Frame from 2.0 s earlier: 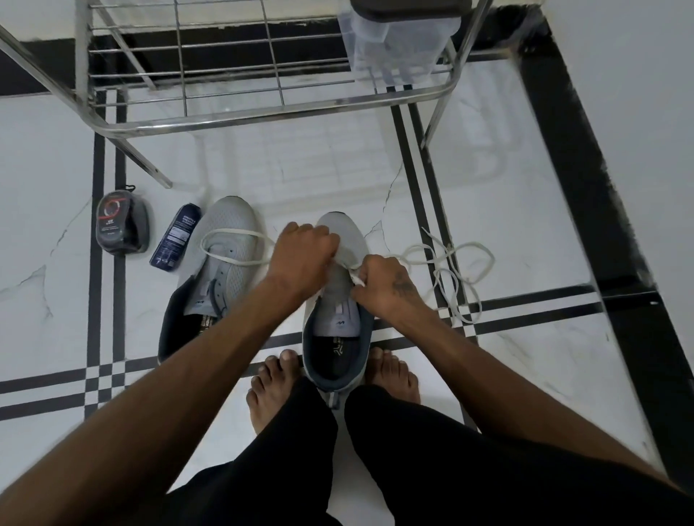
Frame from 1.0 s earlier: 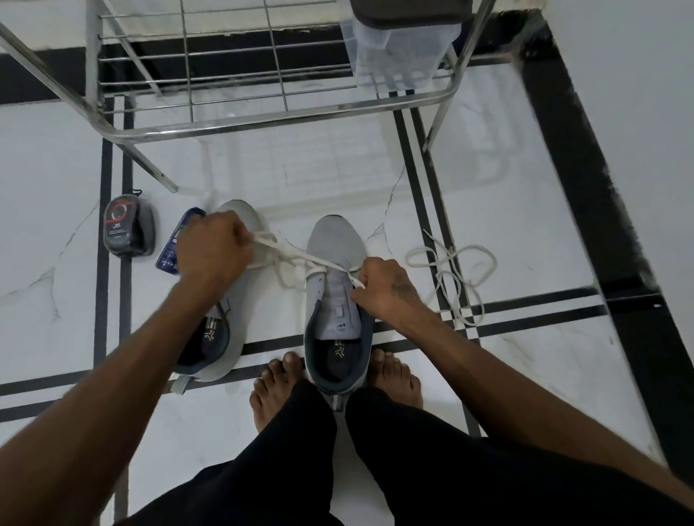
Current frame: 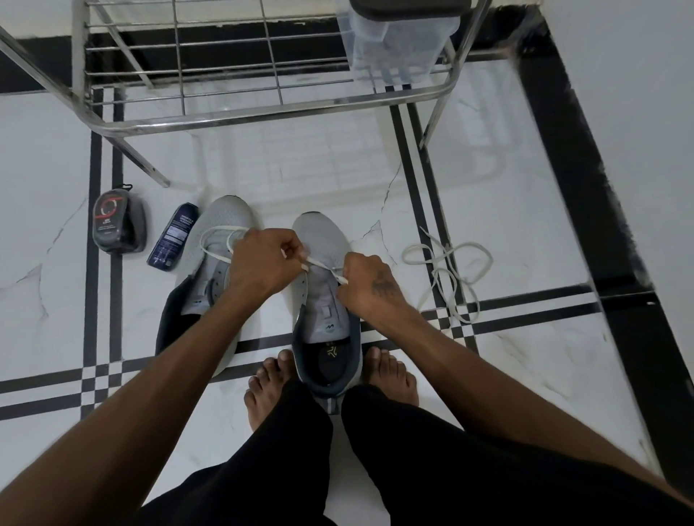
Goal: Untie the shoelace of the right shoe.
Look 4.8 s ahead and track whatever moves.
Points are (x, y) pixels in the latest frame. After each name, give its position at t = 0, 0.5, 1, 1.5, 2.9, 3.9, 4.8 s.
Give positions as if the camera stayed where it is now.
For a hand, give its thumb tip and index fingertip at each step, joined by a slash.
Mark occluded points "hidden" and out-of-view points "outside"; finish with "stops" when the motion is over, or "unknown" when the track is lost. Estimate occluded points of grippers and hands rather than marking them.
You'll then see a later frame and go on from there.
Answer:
grey sneaker (right foot): (324, 309) (324, 321) (336, 299) (338, 296) (338, 306) (338, 307) (334, 311)
old white shoelace: (249, 247) (248, 250) (263, 250) (323, 244) (260, 243) (238, 250) (239, 251)
left hand: (298, 254)/(299, 256) (319, 289)/(321, 287) (309, 256)/(306, 258) (289, 242)/(315, 227) (236, 235)/(238, 241) (309, 260)/(310, 240) (314, 266)/(311, 262)
right hand: (338, 277)/(349, 277) (339, 276)/(339, 280) (342, 270)/(349, 245) (427, 229)/(419, 223) (326, 286)/(338, 252) (325, 288)/(334, 257) (342, 279)/(335, 257)

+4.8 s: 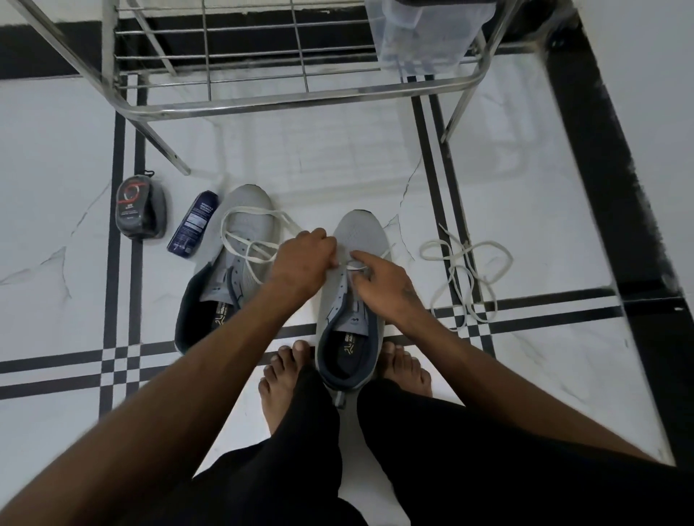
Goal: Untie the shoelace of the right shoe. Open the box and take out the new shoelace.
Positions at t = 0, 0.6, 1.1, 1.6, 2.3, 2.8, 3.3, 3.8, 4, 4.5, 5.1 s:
grey sneaker (right foot): (351, 304) (351, 304) (351, 305) (352, 310) (352, 310) (355, 305) (310, 273) (278, 266) (282, 266) (294, 255) (294, 255)
old white shoelace: (258, 241) (262, 242) (268, 224) (280, 218) (497, 240) (484, 275) stops
clear plastic box: (427, 35) (427, 35) (427, 35) (427, 35) (427, 35) (427, 35) (427, 35) (427, 35) (427, 35) (427, 35) (435, 1)
dark brown box lid: (445, 2) (445, 2) (445, 2) (445, 2) (445, 2) (445, 2) (445, 2) (445, 2) (445, 2) (445, 2) outside
left hand: (331, 258)/(328, 254) (335, 264)/(333, 255) (287, 261)/(285, 251) (281, 243)/(287, 243) (389, 253)/(383, 221) (340, 311)/(339, 285) (293, 274)/(291, 270) (264, 261)/(262, 254) (276, 245)/(275, 232) (349, 107)/(359, 103) outside
right hand: (360, 272)/(353, 250) (364, 275)/(354, 251) (360, 278)/(355, 253) (315, 264)/(322, 216) (489, 231)/(480, 239) (413, 298)/(427, 265) (322, 283)/(324, 244) (288, 271)/(296, 238) (313, 239)/(322, 221) outside/(498, 23) (470, 28)/(500, 36)

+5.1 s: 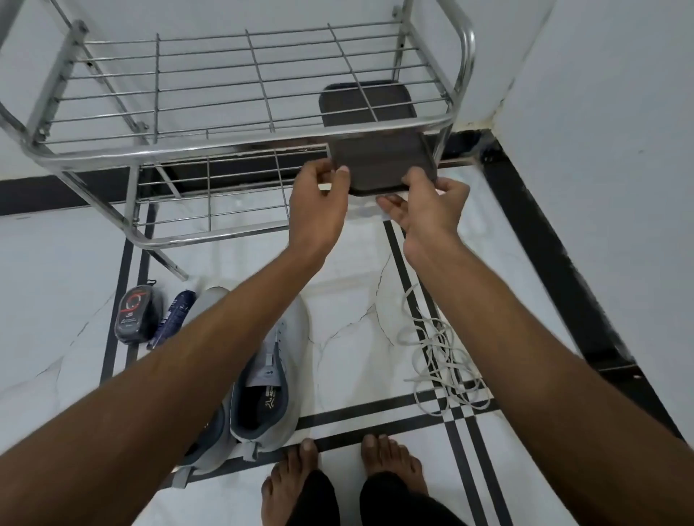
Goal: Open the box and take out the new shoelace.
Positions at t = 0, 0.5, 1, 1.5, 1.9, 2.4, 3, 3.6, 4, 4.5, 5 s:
clear plastic box: (377, 157) (385, 316) (369, 339) (370, 336) (370, 335) (376, 334) (371, 343) (388, 346) (398, 291) (414, 328) (406, 347)
dark brown box lid: (376, 138) (387, 314) (370, 337) (370, 334) (370, 333) (377, 333) (371, 342) (391, 350) (374, 376) (370, 366) (402, 362)
left hand: (339, 166)/(336, 162) (359, 344)/(346, 311) (358, 363)/(328, 311) (362, 355)/(323, 290) (363, 356)/(328, 294) (355, 338)/(337, 308) (341, 341)/(338, 319) (349, 344)/(353, 329) (336, 366)/(376, 359) (340, 373)/(360, 360) (358, 327)/(387, 338)
right hand: (401, 178)/(425, 180) (414, 360)/(433, 345) (396, 377)/(408, 375) (368, 312)/(381, 278) (373, 310)/(385, 279) (383, 263)/(385, 279) (405, 288)/(404, 289) (414, 322)/(419, 333) (436, 285)/(432, 294) (446, 309)/(439, 318) (436, 324)/(434, 332)

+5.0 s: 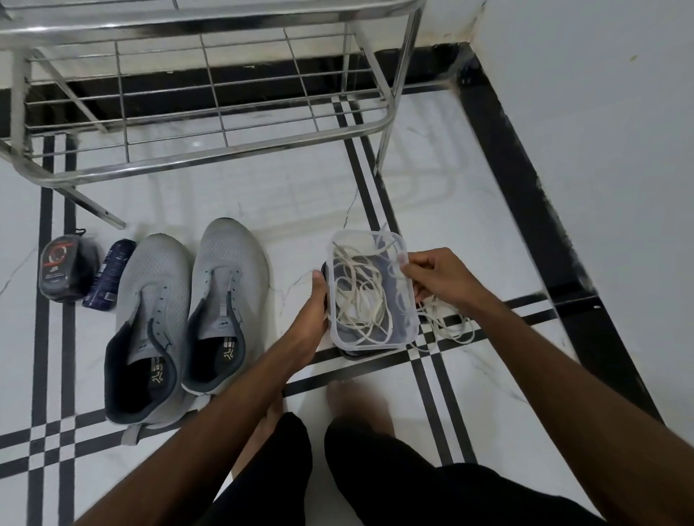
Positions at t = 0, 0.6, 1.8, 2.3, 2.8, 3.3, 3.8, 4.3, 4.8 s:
old white shoelace: (440, 317) (440, 317) (440, 317) (440, 317) (426, 293) (457, 303) (400, 276) (356, 314) (353, 317)
old white shoelace: (449, 323) (449, 323) (449, 323) (449, 323) (444, 294) (462, 315) (407, 293) (361, 324) (358, 325)
clear plastic box: (371, 291) (367, 301) (370, 301) (370, 304) (360, 303) (362, 302) (366, 304) (363, 300) (365, 298)
new white shoelace bundle: (360, 295) (353, 298) (278, 294) (282, 283) stops
left hand: (319, 272)/(351, 282) (334, 292)/(346, 286) (222, 268)/(227, 250) (322, 290)/(301, 280) (327, 303)/(324, 281) (330, 302)/(318, 280) (320, 293)/(315, 281) (332, 296)/(314, 273) (336, 305)/(331, 316)
right hand: (403, 266)/(401, 274) (343, 334)/(350, 275) (283, 286)/(282, 278) (403, 262)/(390, 250) (407, 320)/(400, 269) (438, 286)/(441, 289) (368, 237)/(375, 237) (361, 291)/(354, 279) (358, 299)/(354, 275)

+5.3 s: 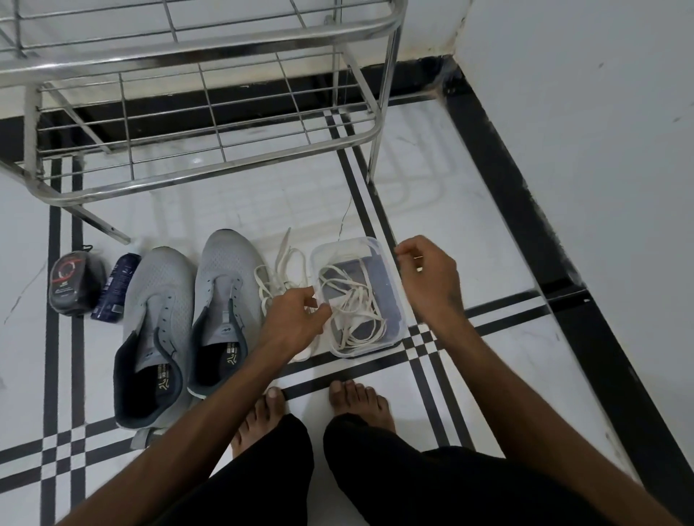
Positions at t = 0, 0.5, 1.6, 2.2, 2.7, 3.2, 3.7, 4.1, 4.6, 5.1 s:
clear plastic box: (359, 297) (325, 295) (374, 296) (375, 300) (375, 299) (378, 298) (377, 297) (377, 298) (375, 299) (371, 283)
dark brown box lid: (362, 304) (372, 303) (373, 289) (376, 296) (375, 295) (378, 294) (377, 294) (377, 294) (374, 296) (371, 279)
left hand: (327, 303)/(323, 314) (289, 298)/(293, 307) (343, 277)/(328, 264) (341, 283)/(327, 265) (338, 283)/(327, 269) (341, 286)/(335, 284) (337, 284)/(333, 288) (337, 286)/(335, 290) (357, 320)/(340, 314) (351, 321)/(335, 303)
right hand: (410, 255)/(398, 251) (371, 322)/(401, 309) (360, 314)/(369, 293) (415, 293)/(414, 266) (416, 294)/(415, 267) (414, 292)/(415, 265) (412, 290)/(414, 266) (413, 293)/(412, 274) (413, 313)/(420, 303) (417, 305)/(423, 299)

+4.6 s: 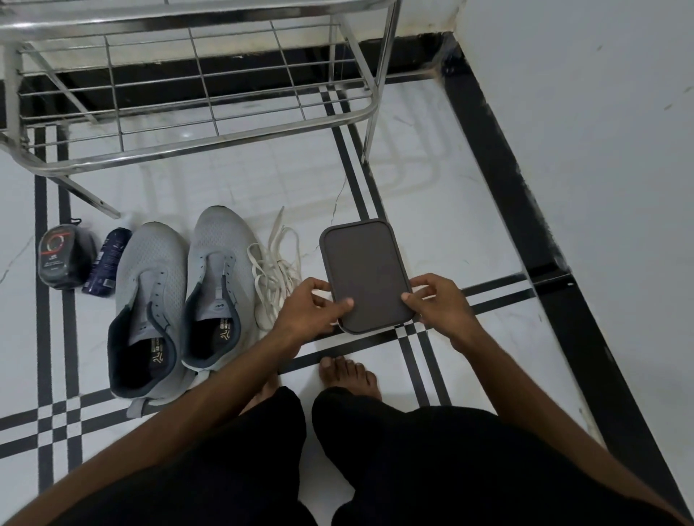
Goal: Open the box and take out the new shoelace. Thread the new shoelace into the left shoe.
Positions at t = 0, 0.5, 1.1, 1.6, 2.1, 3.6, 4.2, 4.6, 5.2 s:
grey sneaker (right foot): (219, 290) (219, 290) (219, 290) (219, 290) (216, 291) (323, 274) stops
grey sneaker (left foot): (149, 312) (149, 312) (149, 312) (149, 312) (149, 312) (156, 304) (208, 293) (177, 306) (158, 295)
clear plastic box: (367, 279) (363, 263) (320, 109) (306, 62) (310, 72) stops
dark brown box lid: (367, 275) (364, 258) (313, 52) outside (302, 16) stops
new white shoelace bundle: (274, 277) (274, 277) (274, 277) (274, 277) (267, 283) (385, 290) (356, 276) (318, 311) (332, 262)
left hand: (349, 298)/(332, 292) (343, 299)/(328, 281) (271, 92)/(261, 81) (261, 37)/(259, 36) (202, 332)/(212, 290) (210, 316)/(179, 266) (240, 263)/(225, 234) (202, 272)/(199, 259) (225, 278)/(218, 259)
right hand: (403, 293)/(411, 284) (407, 285)/(414, 279) (368, 95)/(368, 103) (358, 33)/(355, 33) (280, 314)/(276, 275) (372, 235)/(371, 237) (316, 152)/(311, 152) (211, 196)/(219, 204) (244, 249)/(242, 256)

